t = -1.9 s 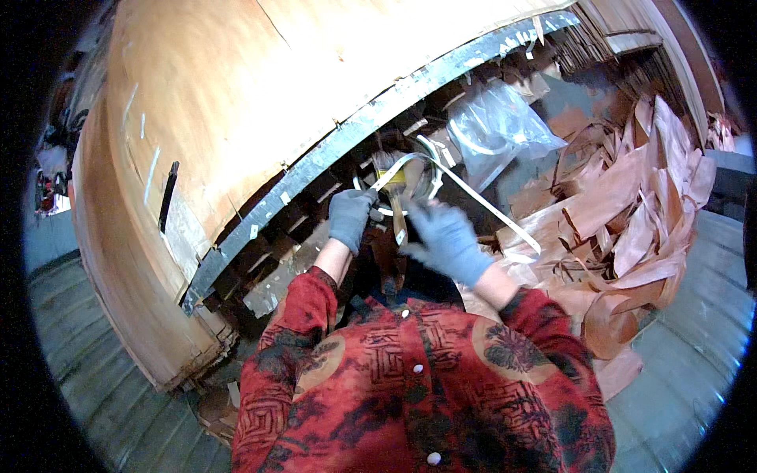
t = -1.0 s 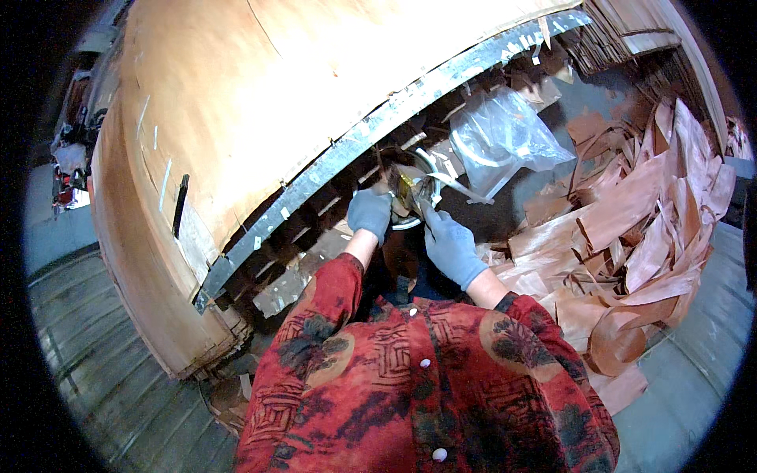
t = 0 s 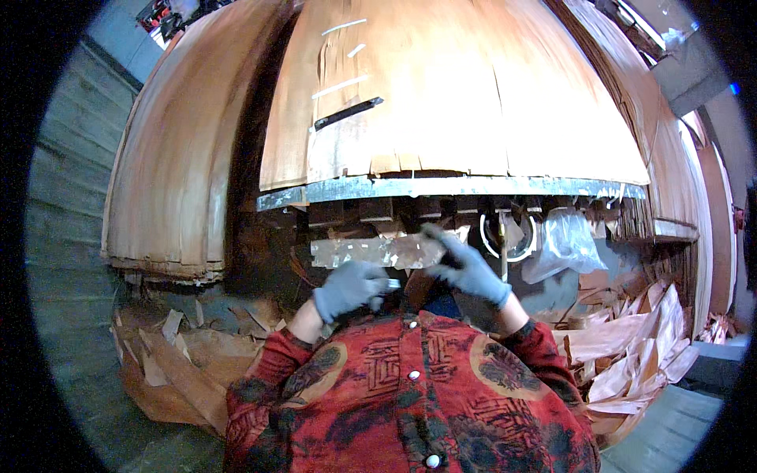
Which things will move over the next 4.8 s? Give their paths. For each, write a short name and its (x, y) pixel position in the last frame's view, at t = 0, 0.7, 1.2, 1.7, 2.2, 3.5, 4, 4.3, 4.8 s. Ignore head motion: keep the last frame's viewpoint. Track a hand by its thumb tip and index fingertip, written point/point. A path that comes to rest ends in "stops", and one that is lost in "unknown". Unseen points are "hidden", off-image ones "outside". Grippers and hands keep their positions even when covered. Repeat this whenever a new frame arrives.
white paper tape strip: (394, 284) (467, 188) (415, 190) (372, 172) (336, 177) (377, 172) (375, 183) (380, 180) (371, 174)
left hand: (387, 286)/(381, 291) (361, 195)/(365, 200) (398, 176)/(393, 184) (355, 185)/(355, 173) (301, 203)/(268, 181) (313, 197)/(292, 169) (287, 147)/(251, 129) (328, 157)/(299, 131) (348, 161)/(322, 126)
right hand: (437, 271)/(437, 233) (550, 206)/(549, 176) (430, 190)/(429, 190) (383, 174)/(380, 181) (338, 176)/(345, 179) (404, 171)/(408, 174) (407, 173)/(409, 176) (398, 172)/(402, 175) (394, 173)/(401, 175)

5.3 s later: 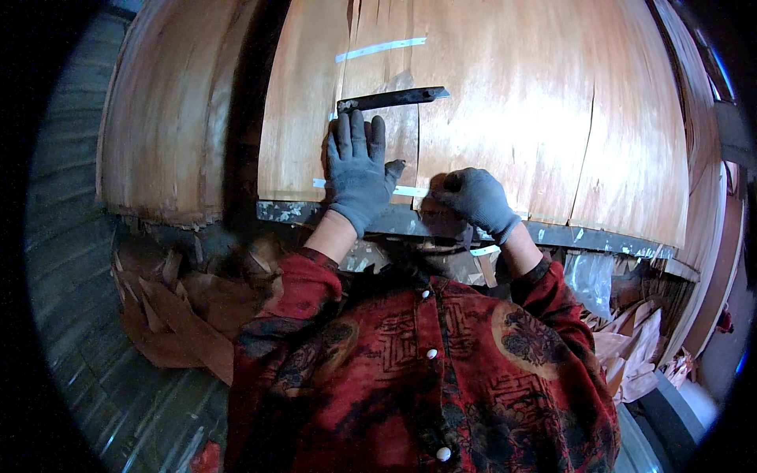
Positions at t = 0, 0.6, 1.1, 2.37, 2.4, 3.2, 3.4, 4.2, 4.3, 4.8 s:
black utility knife: (393, 98) (393, 98) (402, 98) (494, 131) stops
white paper tape strip: (416, 192) (444, 167) (469, 145) (472, 151) (473, 151) (455, 200) (453, 192) (434, 159) (414, 150) (415, 159)
left hand: (399, 161)/(373, 117) (437, 165)/(395, 127) (373, 112)/(379, 74) (394, 121)/(384, 72) (396, 121)/(391, 71) (404, 117)/(426, 83) (390, 125)/(382, 75) (414, 164)/(425, 127) (383, 166)/(371, 124) (357, 163)/(329, 117)
right hand: (438, 194)/(447, 188) (427, 231)/(428, 220) (475, 147)/(469, 146) (412, 84)/(426, 88) (413, 84)/(428, 88) (436, 148)/(436, 147) (430, 141)/(437, 140) (436, 167)/(435, 164) (417, 153)/(417, 152) (368, 118)/(379, 123)

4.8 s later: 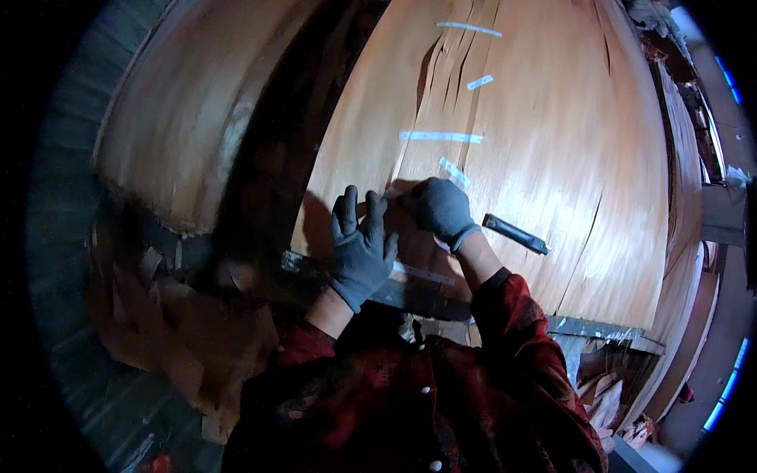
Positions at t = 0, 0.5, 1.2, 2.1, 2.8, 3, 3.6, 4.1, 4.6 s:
white paper tape strip: (442, 244) (457, 189) (475, 108) (484, 117) (474, 128) (473, 128) (470, 131) (476, 119) (492, 105)
left hand: (393, 238)/(382, 191) (392, 236)/(404, 196) (425, 119)/(428, 95) (430, 111)/(422, 63) (420, 105)/(415, 62) (424, 106)/(421, 64) (423, 105)/(423, 63) stops
right hand: (409, 196)/(415, 201) (412, 244)/(412, 232) (476, 105)/(474, 113) (475, 56)/(469, 65) (459, 66)/(456, 73) (452, 68)/(451, 72) (440, 70)/(445, 74) (439, 69)/(454, 67) (468, 84)/(491, 87)

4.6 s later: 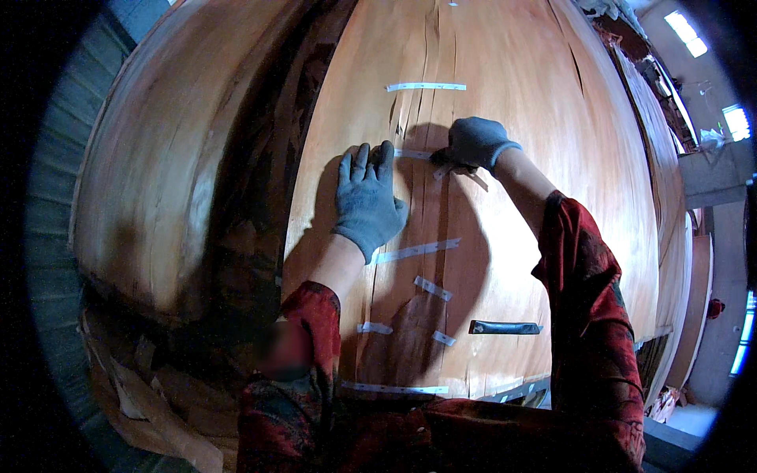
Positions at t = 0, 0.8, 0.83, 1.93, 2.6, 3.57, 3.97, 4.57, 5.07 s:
white paper tape strip: (464, 173) hidden hidden (510, 175) (390, 191) (409, 212) stops
left hand: (391, 197)/(382, 142) (439, 161)/(416, 115) (438, 160)/(412, 114) (393, 199)/(350, 148) (368, 246)/(328, 204) (391, 223)/(371, 178) (393, 226)/(385, 188) (372, 347)/(367, 322) (356, 422)/(340, 421)
right hand: (435, 162)/(461, 157) (458, 163)/(464, 164) (455, 164)/(460, 165) (504, 179)/(496, 184) (402, 190)/(407, 196) (476, 280)/(490, 288) (515, 396)/(514, 393) (509, 414)/(512, 408) (459, 428)/(467, 416)

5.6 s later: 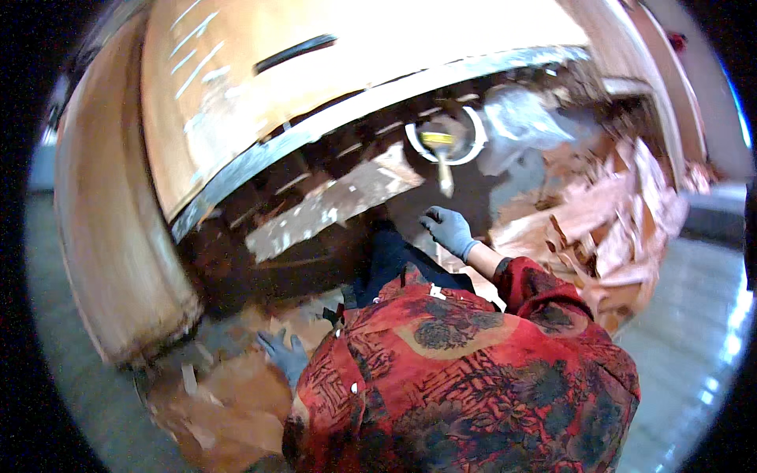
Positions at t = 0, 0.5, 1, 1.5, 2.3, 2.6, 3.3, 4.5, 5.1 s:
wooden-handled paintbrush: (440, 151) (440, 151) (440, 151) (440, 151) (440, 151) (440, 151) (440, 151) (452, 154) (455, 144)
white paper tape strip: hidden hidden hidden (548, 159) (595, 212) (540, 143) (493, 136) (470, 105) (487, 124)
left hand: (292, 337)/(262, 327) (291, 314)/(258, 295) (396, 210)/(374, 167) (509, 153)/(516, 104) (530, 163)/(532, 159) (536, 146)/(540, 142) (473, 167)/(455, 117) (411, 159)/(378, 148) (420, 154)/(390, 137)
right hand: (421, 218)/(426, 215) (502, 168)/(508, 169) (509, 166)/(507, 168) (553, 169)/(550, 169) (554, 174)/(549, 163) (542, 147)/(534, 144) (480, 169)/(465, 134) (461, 182)/(447, 168) (456, 165)/(457, 142)

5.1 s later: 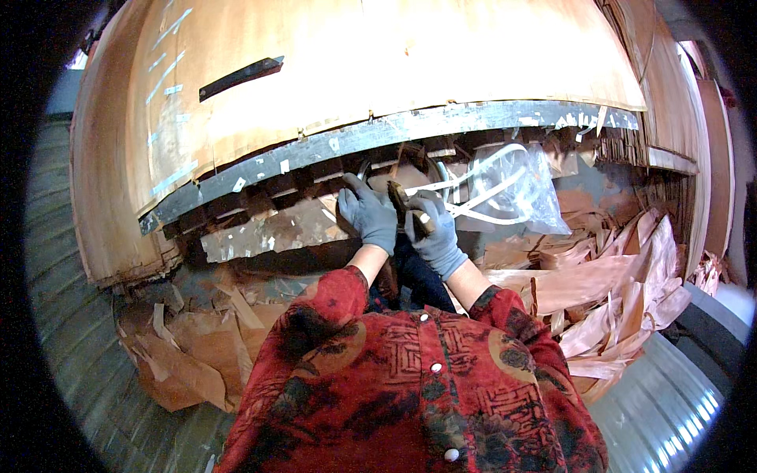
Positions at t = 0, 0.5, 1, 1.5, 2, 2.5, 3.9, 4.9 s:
wooden-handled paintbrush: (406, 205) (404, 198) (387, 208) stops
white paper tape strip: (467, 179) (264, 279) (325, 235) (472, 117) (428, 138) (421, 106) (401, 67) hidden
left hand: (379, 196)/(344, 174) (175, 353)/(170, 356) (323, 250)/(302, 200) (354, 156)/(334, 81) (413, 130)/(382, 72) (347, 137)/(319, 96) (393, 84)/(376, 51) (370, 38)/(364, 6)
right hand: (406, 224)/(411, 201) (407, 221)/(409, 195) (350, 273)/(333, 231) (572, 143)/(564, 124) (440, 138)/(428, 137) (433, 101)/(435, 104) (409, 70)/(408, 71) (376, 9)/(385, 17)

